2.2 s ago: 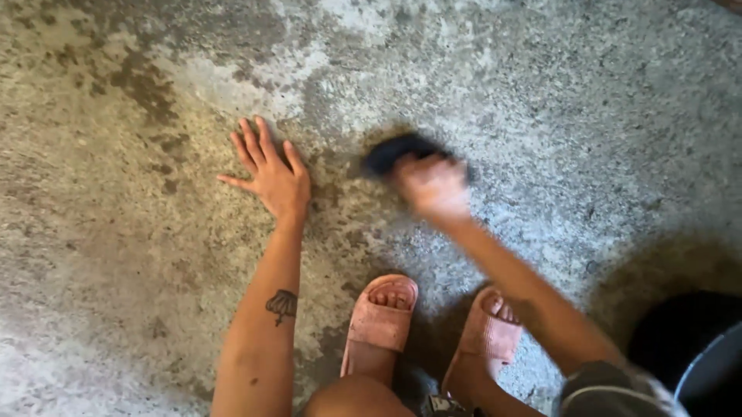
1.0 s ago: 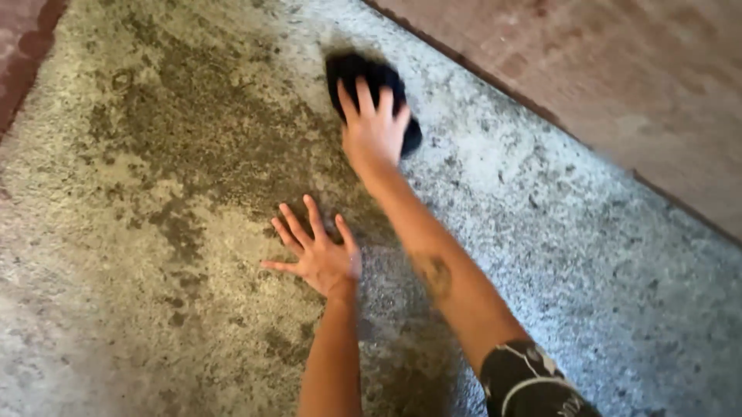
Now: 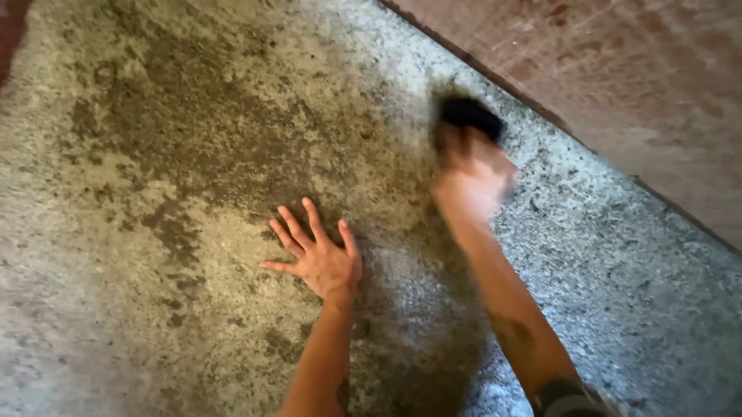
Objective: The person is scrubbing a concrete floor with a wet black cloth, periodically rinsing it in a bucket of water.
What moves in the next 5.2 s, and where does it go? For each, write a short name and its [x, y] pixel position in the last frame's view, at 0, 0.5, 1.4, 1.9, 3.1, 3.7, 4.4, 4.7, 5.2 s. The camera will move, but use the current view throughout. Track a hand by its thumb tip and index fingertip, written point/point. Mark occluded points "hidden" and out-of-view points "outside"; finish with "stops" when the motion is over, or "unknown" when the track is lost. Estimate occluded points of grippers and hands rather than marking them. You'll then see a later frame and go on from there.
black cloth: [471, 127] [297, 139] [416, 210] [435, 262] [426, 312] [484, 380] outside outside outside
left hand: [342, 221]/[305, 199] [351, 232]/[303, 205] [341, 230]/[301, 207] [334, 232]/[296, 209] [341, 228]/[300, 206] [370, 277]/[345, 248] outside outside outside
right hand: [450, 165]/[452, 135] [287, 164]/[266, 134] [400, 241]/[392, 214] [402, 270]/[415, 250] [415, 340]/[417, 317] [474, 395]/[467, 366] outside outside outside

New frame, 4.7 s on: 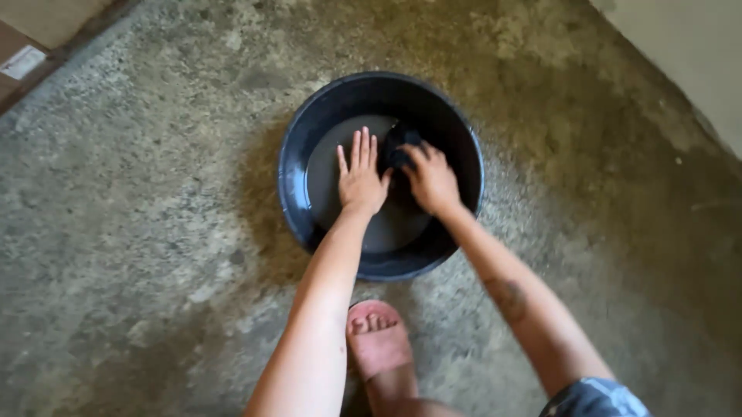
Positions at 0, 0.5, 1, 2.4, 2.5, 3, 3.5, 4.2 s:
black cloth: [402, 148] [395, 156] [386, 160] [389, 173] [386, 175] [390, 171] [425, 175] [383, 172]
left hand: [391, 173]/[372, 136] [370, 148]/[345, 128] [360, 148]/[363, 141] [381, 157]/[386, 170] [376, 163]/[384, 170] [378, 155]/[351, 153] [424, 170]/[410, 127] [372, 149]/[383, 155]
right hand: [403, 166]/[400, 145] [401, 151]/[397, 134] [427, 147]/[431, 132] [396, 161]/[392, 164] [390, 165]/[386, 169] [387, 190]/[407, 158] [452, 174]/[448, 162] [387, 163]/[386, 173]

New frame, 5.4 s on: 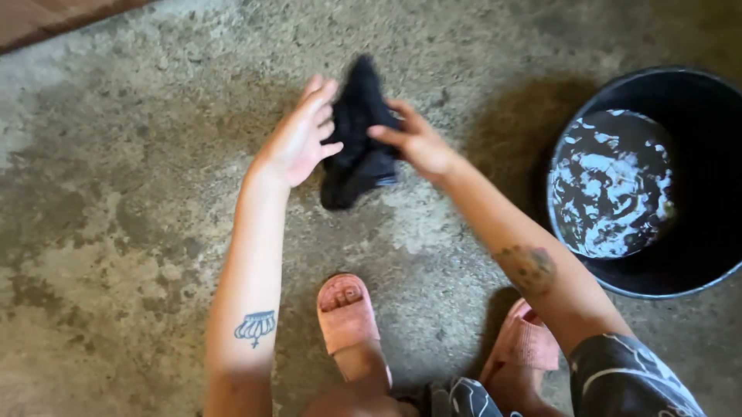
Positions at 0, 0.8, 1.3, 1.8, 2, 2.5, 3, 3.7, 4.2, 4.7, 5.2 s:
black cloth: [359, 137] [391, 19] [367, 126] [517, 75] [372, 147] [409, 122] [315, 140] [168, 62] [248, 17] outside outside
left hand: [326, 85]/[318, 80] [328, 122]/[301, 94] [323, 127]/[299, 98] [328, 125]/[306, 98] [315, 122]/[299, 97] [201, 193]/[177, 178] [195, 162]/[166, 153] [202, 102]/[159, 111] [206, 107]/[168, 113] [196, 102]/[161, 110] [275, 64]/[227, 40]
right hand: [374, 128]/[376, 103] [380, 38]/outside [355, 148]/[363, 94] [505, 99]/[523, 59] [372, 171]/[358, 146] [394, 150]/[403, 116] [332, 158]/[301, 146] [186, 73]/[144, 68] [257, 75]/[227, 21] outside outside

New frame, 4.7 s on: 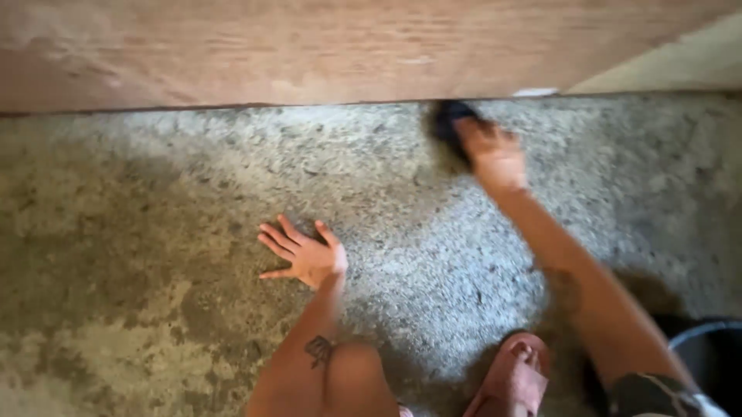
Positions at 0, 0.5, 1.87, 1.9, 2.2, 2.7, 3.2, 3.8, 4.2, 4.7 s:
black cloth: [461, 130] [657, 210] [517, 150] [534, 149] [657, 143] [580, 175] [614, 133] [595, 178] [657, 275] outside
left hand: [316, 218]/[276, 214] [407, 203]/[368, 170] [458, 163]/[434, 138] [457, 163]/[433, 138] [459, 163]/[435, 138] [459, 163]/[433, 139] [460, 160]/[436, 134] [456, 163]/[431, 138] [473, 172]/[455, 144] [682, 409]/[723, 383]
right hand: [480, 149]/[461, 121] [659, 218]/[645, 202] [521, 175]/[518, 153] [533, 170]/[530, 152] [639, 167]/[652, 137] [610, 184]/[637, 152] [606, 149]/[620, 114] [601, 195]/[599, 178] [675, 282]/[663, 261] outside

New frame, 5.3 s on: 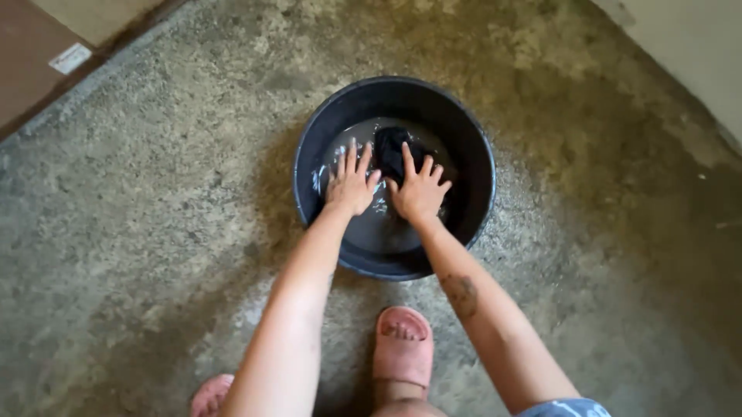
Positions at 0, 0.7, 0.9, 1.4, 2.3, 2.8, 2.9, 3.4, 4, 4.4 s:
black cloth: [400, 156] [412, 160] [412, 165] [415, 157] [411, 178] [429, 166] [427, 165] [387, 167] [609, 252] [627, 296]
left hand: [379, 179]/[369, 144] [396, 142]/[398, 145] [384, 145]/[379, 144] [425, 146]/[402, 140] [395, 149]/[388, 149] [434, 146]/[417, 148] [422, 143]/[416, 148] [366, 127]/[371, 148] [636, 260]/[599, 216] [618, 278]/[609, 273]
right hand: [387, 180]/[405, 141] [433, 158]/[425, 148] [454, 170]/[468, 151] [455, 169]/[464, 161] [410, 147]/[415, 157] [461, 136]/[439, 135] [441, 131]/[430, 138] [388, 134]/[399, 143] [546, 282]/[660, 264] [648, 305]/[673, 276]

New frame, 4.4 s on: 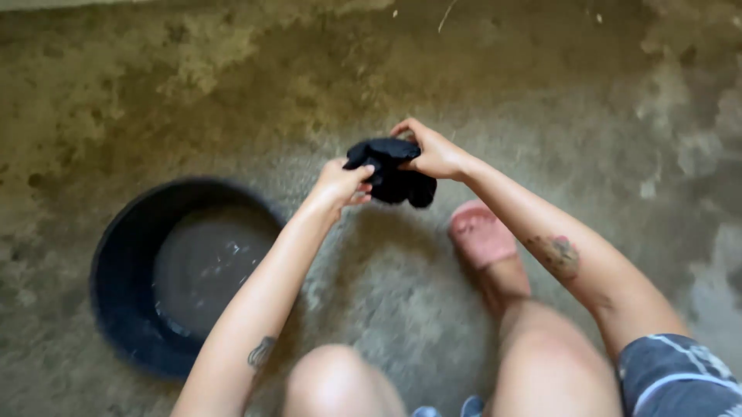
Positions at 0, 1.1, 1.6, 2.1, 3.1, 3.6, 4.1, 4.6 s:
black cloth: [391, 170] [439, 72] [414, 143] [443, 77] [305, 63] [383, 37] [309, 3] [278, 59]
left hand: [373, 168]/[372, 167] [374, 138]/[355, 138] [373, 115]/[352, 105] [281, 148]/[260, 149] [324, 110]/[296, 106] stops
right hand: [402, 163]/[394, 132] [436, 96]/[423, 68] [405, 148]/[411, 134] [428, 99]/[426, 69] [292, 87]/[276, 54] [380, 66]/[378, 25] [316, 20]/[299, 8] [277, 66]/[256, 58]

